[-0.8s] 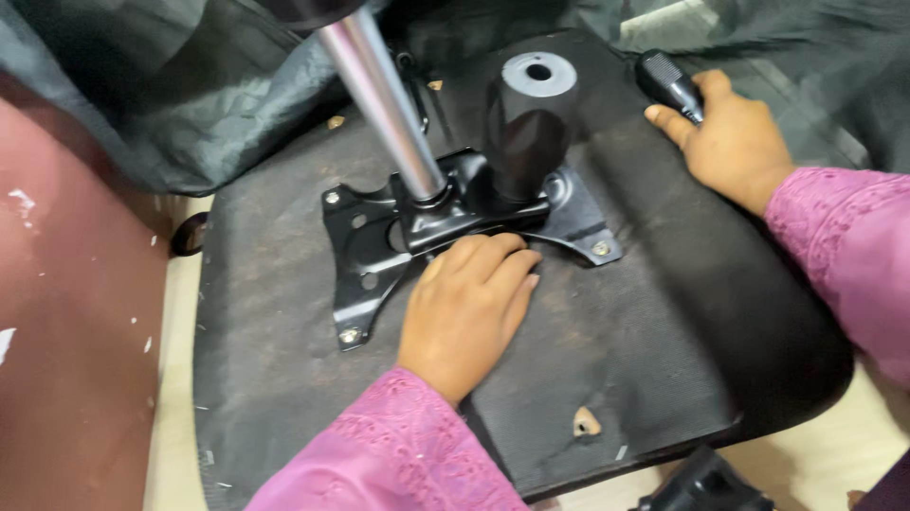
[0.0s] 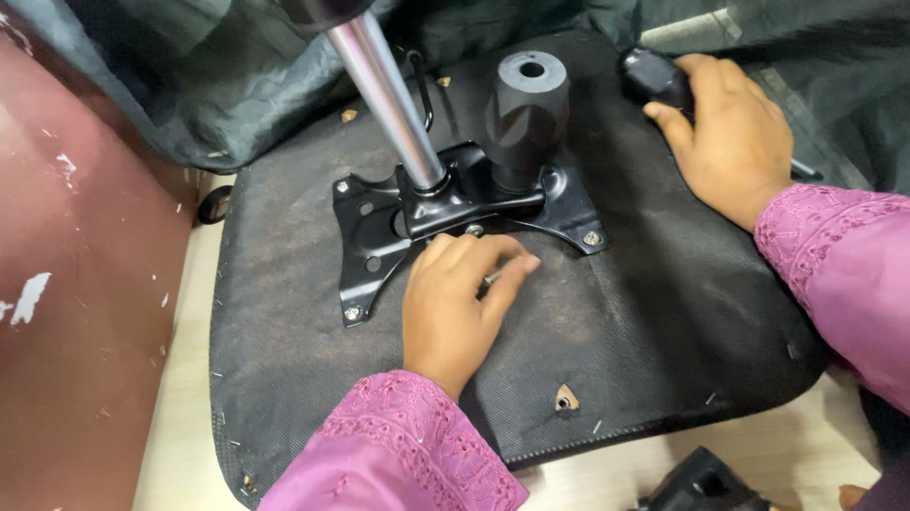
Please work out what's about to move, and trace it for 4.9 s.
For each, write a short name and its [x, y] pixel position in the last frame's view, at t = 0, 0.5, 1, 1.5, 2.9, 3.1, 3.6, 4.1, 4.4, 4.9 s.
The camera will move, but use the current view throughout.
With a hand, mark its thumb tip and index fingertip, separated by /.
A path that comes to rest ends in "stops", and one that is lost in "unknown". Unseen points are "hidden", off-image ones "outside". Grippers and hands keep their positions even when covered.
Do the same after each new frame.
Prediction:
black-handled screwdriver: [682, 97] [633, 157] [618, 198] [622, 299] [571, 209] [564, 212] [553, 229] stops
small silver screw: [491, 280] [610, 334] [593, 346] [488, 352] [542, 380] [532, 382] [526, 371] [527, 387] [529, 373] [532, 393]
left hand: [537, 270]/[521, 260] [612, 343]/[615, 332] [594, 357]/[596, 343] [517, 399]/[470, 375] [547, 394]/[547, 371] [542, 396]/[542, 378] [541, 388]/[527, 368] [541, 399]/[530, 388] [543, 392]/[534, 378] [548, 410]/[539, 391]
right hand: [650, 109]/[685, 73] [593, 165]/[614, 119] [583, 220]/[594, 194] [579, 364]/[580, 263] [592, 157]/[574, 123] [580, 161]/[558, 133] [564, 180]/[543, 149] [563, 178]/[543, 150] stops

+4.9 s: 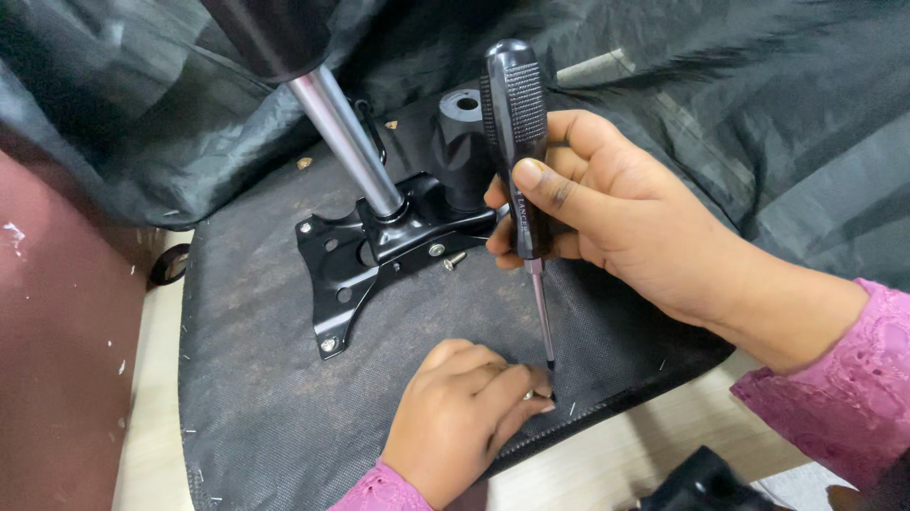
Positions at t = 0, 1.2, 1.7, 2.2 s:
black-handled screwdriver: [528, 219] [508, 236] [548, 259] [542, 268]
small silver screw: [529, 395] [546, 394] [547, 413] [541, 410]
left hand: [547, 409]/[535, 392] [558, 414]/[551, 391] [555, 421]/[560, 395] [545, 417]/[549, 400]
right hand: [528, 168]/[506, 148] [516, 200]/[488, 163] [530, 283]/[513, 236] [525, 294]/[511, 250]

